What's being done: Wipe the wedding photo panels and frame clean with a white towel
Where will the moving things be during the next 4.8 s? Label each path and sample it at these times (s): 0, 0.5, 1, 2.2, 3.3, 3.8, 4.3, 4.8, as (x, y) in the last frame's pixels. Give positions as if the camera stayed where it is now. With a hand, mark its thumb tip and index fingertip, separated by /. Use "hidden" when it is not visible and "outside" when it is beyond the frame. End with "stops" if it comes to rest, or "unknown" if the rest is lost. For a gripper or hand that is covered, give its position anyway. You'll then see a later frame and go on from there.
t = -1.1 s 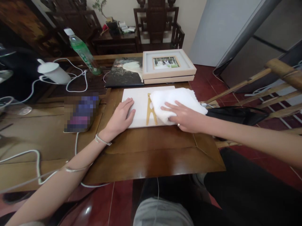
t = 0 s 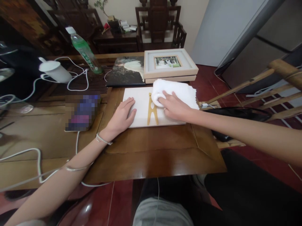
white towel: (175, 94) (162, 123) (160, 92) (145, 113) (171, 88) (189, 116) (155, 90) (161, 90)
left hand: (136, 110)/(137, 102) (133, 112)/(137, 101) (135, 110)/(137, 101) (119, 96)/(126, 89) (135, 109)/(137, 101) stops
right hand: (168, 106)/(158, 104) (159, 145)/(148, 143) (154, 105)/(141, 102) (140, 131)/(131, 134) (168, 88)/(162, 91) (191, 131)/(183, 137) (146, 87)/(141, 91) (155, 88)/(149, 92)

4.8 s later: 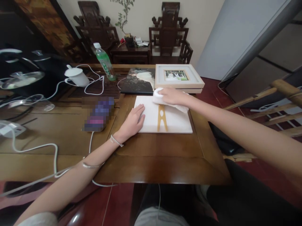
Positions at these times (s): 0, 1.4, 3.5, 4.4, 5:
white towel: (170, 100) (187, 122) (186, 123) (188, 120) (188, 120)
white wedding photo panel with gold stand: (162, 114) (162, 114) (143, 93) (129, 61) (131, 58)
dark wedding photo panel: (139, 80) (139, 80) (139, 80) (139, 80) (131, 90)
left hand: (145, 115)/(147, 108) (139, 107)/(136, 101) (124, 98)/(130, 95) (137, 89)/(134, 90) unknown
right hand: (164, 98)/(159, 101) (196, 140)/(184, 144) (176, 120)/(177, 122) (164, 73)/(142, 62) (164, 72)/(145, 59)

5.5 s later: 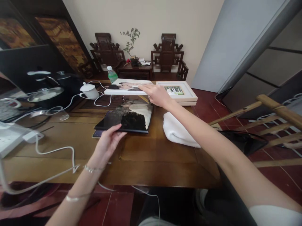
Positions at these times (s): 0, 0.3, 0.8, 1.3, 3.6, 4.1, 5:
white towel: (182, 131) (182, 131) (182, 131) (182, 131) (203, 117) (203, 113) (179, 125)
white wedding photo panel with gold stand: (130, 87) (129, 95) (137, 97) (141, 97) stops
dark wedding photo panel: (126, 118) (128, 134) (135, 143) (135, 144) hidden (159, 125) (161, 122)
left hand: (119, 126)/(119, 122) (122, 150)/(117, 146) (130, 166)/(122, 161) (131, 166)/(122, 159) unknown
right hand: (152, 94)/(138, 87) (145, 99)/(134, 95) (148, 101)/(140, 98) (148, 107)/(144, 100) (196, 115)/(202, 119) (202, 107)/(208, 109) (189, 136)/(170, 139)

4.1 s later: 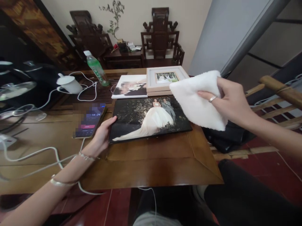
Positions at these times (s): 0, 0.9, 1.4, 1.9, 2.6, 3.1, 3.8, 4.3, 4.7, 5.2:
white towel: (201, 100) (173, 116) (174, 122) (172, 101) (180, 117) (171, 97) (172, 114) (167, 104) (175, 126) (172, 101)
left hand: (118, 119)/(122, 118) (130, 114)/(119, 120) (136, 120)/(135, 110) (136, 118)/(136, 109) (136, 118)/(135, 109) (136, 118)/(134, 109) (136, 119)/(134, 107) (135, 118)/(134, 107) (133, 116)/(133, 107) (134, 115)/(135, 108)
right hand: (199, 93)/(206, 96) (185, 128)/(164, 132) (184, 137)/(165, 141) (181, 111)/(166, 112) (192, 129)/(175, 131) (179, 105)/(169, 106) (179, 125)/(163, 126) (171, 113)/(158, 114) (183, 140)/(164, 141) (178, 112)/(166, 112)

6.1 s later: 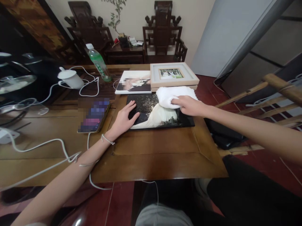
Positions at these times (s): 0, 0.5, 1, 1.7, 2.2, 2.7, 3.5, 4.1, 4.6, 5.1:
white towel: (176, 97) (177, 125) (162, 96) (158, 111) (156, 107) (169, 109) (164, 112) (134, 96) (171, 95) (186, 119)
right hand: (183, 106)/(171, 107) (185, 139)/(166, 141) (164, 106)/(153, 107) (165, 121)/(148, 124) (160, 118)/(143, 117) (173, 121)/(155, 121) (170, 122)/(156, 126) (135, 96)/(127, 99) (172, 96)/(165, 98) (194, 131)/(180, 135)

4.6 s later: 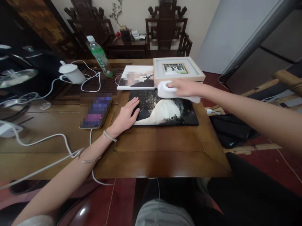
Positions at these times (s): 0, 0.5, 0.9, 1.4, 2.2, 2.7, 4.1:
white towel: (176, 91) (190, 117) (182, 92) (191, 109) (186, 94) (189, 113) (177, 96)
right hand: (176, 92)/(168, 94) (199, 129)/(183, 133) (190, 100)/(181, 102) (198, 121)/(183, 122) (193, 104)/(182, 106) (199, 127)/(185, 128) (185, 107)/(174, 109)

